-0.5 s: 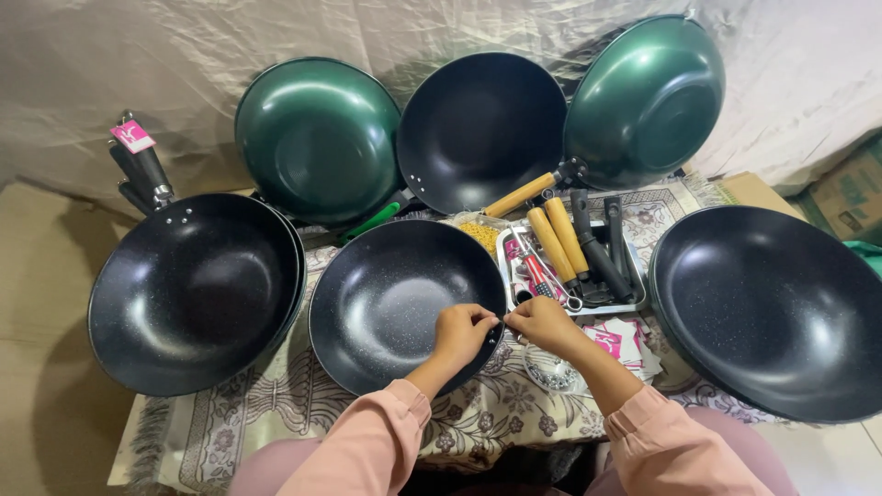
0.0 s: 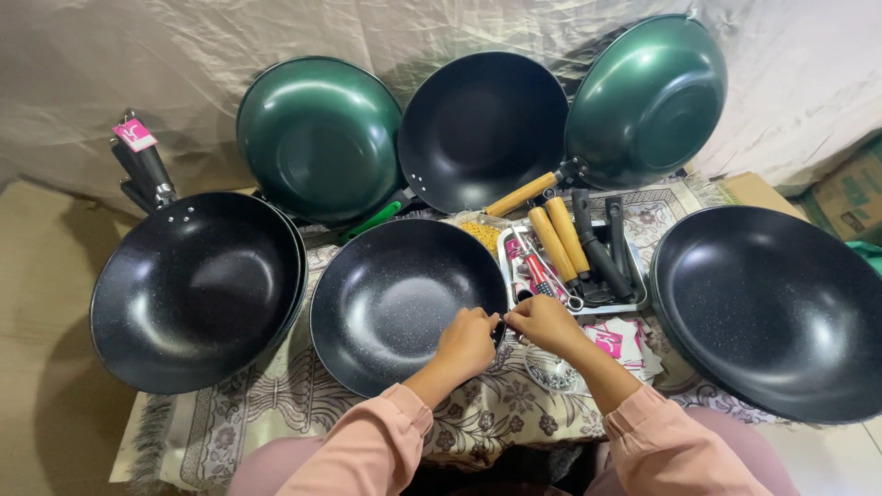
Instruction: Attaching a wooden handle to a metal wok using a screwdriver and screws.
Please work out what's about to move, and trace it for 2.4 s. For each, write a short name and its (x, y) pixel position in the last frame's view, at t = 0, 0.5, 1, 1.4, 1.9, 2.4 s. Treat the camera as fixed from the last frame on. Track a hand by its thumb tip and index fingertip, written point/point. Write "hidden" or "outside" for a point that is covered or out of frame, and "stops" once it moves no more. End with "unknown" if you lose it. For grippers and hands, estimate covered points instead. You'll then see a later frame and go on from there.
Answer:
clear plastic bag of screws: (553, 369) (553, 369) (553, 369) (553, 369) (544, 345) (534, 346)
left hand: (489, 329)/(498, 321) (482, 333)/(491, 316) (478, 332)/(493, 320) (521, 331)/(528, 324) (565, 388)/(558, 384) (573, 383)/(561, 380)
right hand: (508, 320)/(509, 327) (504, 319)/(508, 327) (506, 318)/(508, 325) (545, 325)/(545, 323) (561, 342)/(560, 348) (554, 339)/(556, 347)

